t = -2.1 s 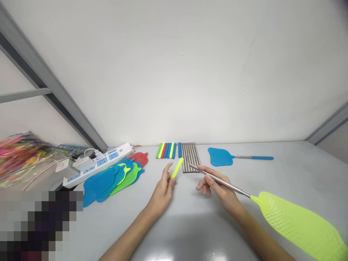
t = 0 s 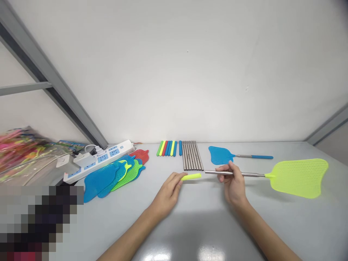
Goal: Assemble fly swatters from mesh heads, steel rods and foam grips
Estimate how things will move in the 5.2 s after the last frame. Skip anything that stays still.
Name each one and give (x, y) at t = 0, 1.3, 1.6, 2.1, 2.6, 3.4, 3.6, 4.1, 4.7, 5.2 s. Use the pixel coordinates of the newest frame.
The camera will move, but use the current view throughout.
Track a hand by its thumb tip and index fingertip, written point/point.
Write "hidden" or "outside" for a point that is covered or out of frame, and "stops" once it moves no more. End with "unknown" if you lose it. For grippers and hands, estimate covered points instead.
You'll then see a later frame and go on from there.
neon yellow mesh swatter head on steel rod: (288, 178) (241, 156) (242, 158) (240, 159) (235, 161) (234, 158) (234, 160) (229, 163) (226, 155) (231, 161)
neon yellow foam grip: (191, 177) (193, 195) (195, 195) (195, 195) (196, 200) (197, 197) (199, 199) (201, 212) (195, 214) (202, 215)
left hand: (182, 182)/(190, 173) (197, 196)/(200, 203) (196, 196)/(198, 204) (195, 196)/(196, 206) (196, 200)/(197, 212) (197, 197)/(198, 209) (198, 199)/(194, 214) (199, 201)/(199, 222) (200, 200)/(206, 212) (200, 200)/(202, 223)
right hand: (230, 162)/(219, 170) (202, 174)/(193, 185) (226, 159)/(218, 160) (222, 160)/(213, 171) (214, 168)/(211, 187) (214, 164)/(213, 173) (215, 164)/(223, 182) (212, 170)/(221, 190) (212, 166)/(212, 172) (217, 170)/(225, 187)

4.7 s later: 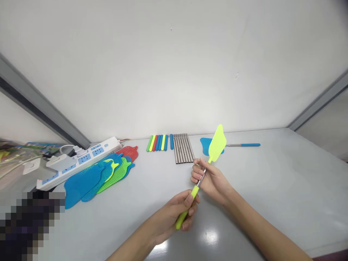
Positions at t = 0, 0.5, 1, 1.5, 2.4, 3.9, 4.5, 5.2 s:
neon yellow mesh swatter head on steel rod: (216, 146) (221, 152) (225, 153) (221, 149) (214, 174) (210, 169) (210, 158) (199, 146)
neon yellow foam grip: (187, 207) (194, 208) (195, 210) (188, 202) (174, 195) (168, 182) (164, 184) (176, 218)
left hand: (192, 194)/(198, 204) (192, 193)/(195, 216) (195, 202)/(191, 218) (189, 193)/(187, 210) (180, 195)/(173, 211) (172, 184)/(171, 190) (173, 182)/(174, 188) (184, 192)/(189, 202)
right hand: (203, 158)/(202, 164) (208, 162)/(216, 178) (209, 164)/(217, 183) (210, 160)/(208, 170) (214, 168)/(209, 164) (213, 155)/(205, 158) (222, 148)/(214, 149) (198, 169)/(187, 172)

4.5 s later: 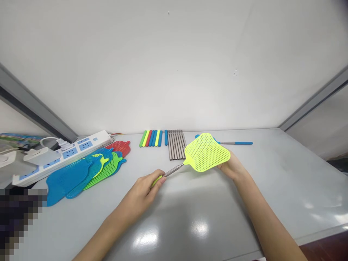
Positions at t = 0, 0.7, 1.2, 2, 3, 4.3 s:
neon yellow mesh swatter head on steel rod: (203, 155) (193, 143) (186, 142) (157, 160) (149, 174) (136, 190)
neon yellow foam grip: (156, 181) (166, 216) (174, 216) (203, 217) (211, 226) (208, 184)
left hand: (165, 179)/(166, 185) (176, 190)/(181, 199) (178, 190)/(187, 197) (176, 184)/(176, 195) (173, 184)/(171, 202) unknown
right hand: (216, 146)/(208, 147) (191, 166)/(180, 169) (184, 176)/(176, 180) (180, 185)/(181, 194) (178, 194)/(179, 204) (175, 186)/(172, 183)

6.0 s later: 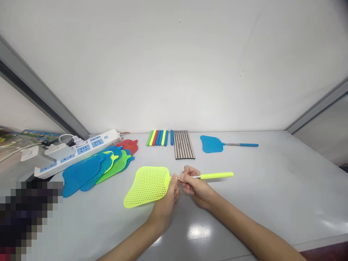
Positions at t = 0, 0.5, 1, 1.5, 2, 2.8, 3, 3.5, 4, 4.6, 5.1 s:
neon yellow mesh swatter head on steel rod: (151, 185) (149, 184) (149, 186) (148, 188) (147, 190) (148, 193) (147, 192) (146, 190) (146, 186) (141, 183) (139, 182)
neon yellow foam grip: (217, 175) (219, 174) (220, 178) (219, 177) (220, 179) (219, 176) (218, 177) (219, 178) (222, 175) (224, 172) (222, 172)
left hand: (176, 175)/(172, 191) (175, 174)/(171, 190) (172, 177)/(173, 200) (170, 177)/(172, 198) (173, 179)/(173, 196) (181, 181)/(181, 194) (179, 180)/(178, 194) (178, 179)/(175, 193) (176, 175)/(171, 192) (173, 173)/(168, 189) (171, 171)/(165, 188)
right hand: (179, 178)/(188, 178) (181, 176)/(190, 177) (181, 180)/(189, 181) (181, 179)/(189, 182) (181, 182)/(190, 183) (181, 181)/(191, 184) (182, 181)/(192, 183) (182, 181)/(192, 183) (185, 180)/(194, 181) (188, 175)/(197, 177) (188, 174)/(197, 178)

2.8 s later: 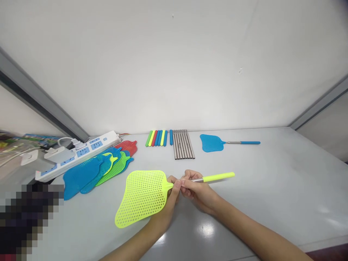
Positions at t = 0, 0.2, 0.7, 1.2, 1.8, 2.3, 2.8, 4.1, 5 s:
neon yellow mesh swatter head on steel rod: (146, 195) (145, 194) (144, 192) (143, 188) (139, 185) (136, 185) (132, 186) (135, 190) (135, 191)
left hand: (180, 182)/(180, 195) (178, 181)/(177, 196) (177, 180)/(174, 194) (174, 177)/(170, 193) (171, 174)/(166, 191) (169, 173)/(164, 189) (160, 173)/(167, 186) (175, 178)/(178, 196) (176, 178)/(175, 196)
right hand: (180, 182)/(190, 185) (180, 183)/(190, 184) (181, 182)/(191, 184) (183, 181)/(193, 182) (186, 176)/(196, 178) (186, 175)/(195, 179) (184, 177)/(184, 187) (184, 178)/(183, 195) (183, 176)/(185, 193)

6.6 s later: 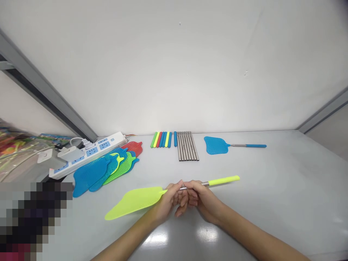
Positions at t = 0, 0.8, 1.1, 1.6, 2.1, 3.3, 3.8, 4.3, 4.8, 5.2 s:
neon yellow mesh swatter head on steel rod: (141, 200) (142, 205) (141, 213) (146, 216) (147, 219) (146, 227) (144, 227) (143, 228) stops
neon yellow foam grip: (224, 181) (219, 177) (219, 174) (215, 171) (215, 168) (219, 162) (221, 160) (224, 158) (226, 156) (227, 155)
left hand: (181, 178)/(183, 206) (182, 176)/(187, 204) (183, 180)/(187, 206) (185, 183)/(186, 205) (188, 195)/(186, 205) (189, 206)/(185, 204) (187, 208)/(183, 204) (186, 211)/(182, 205) stops
right hand: (186, 183)/(197, 197) (188, 183)/(192, 196) (188, 184)/(192, 196) (190, 183)/(202, 188) (192, 184)/(204, 188) (195, 182)/(209, 185) (198, 180)/(212, 182) (201, 176)/(215, 180) (204, 175)/(217, 178) (205, 172)/(219, 176)

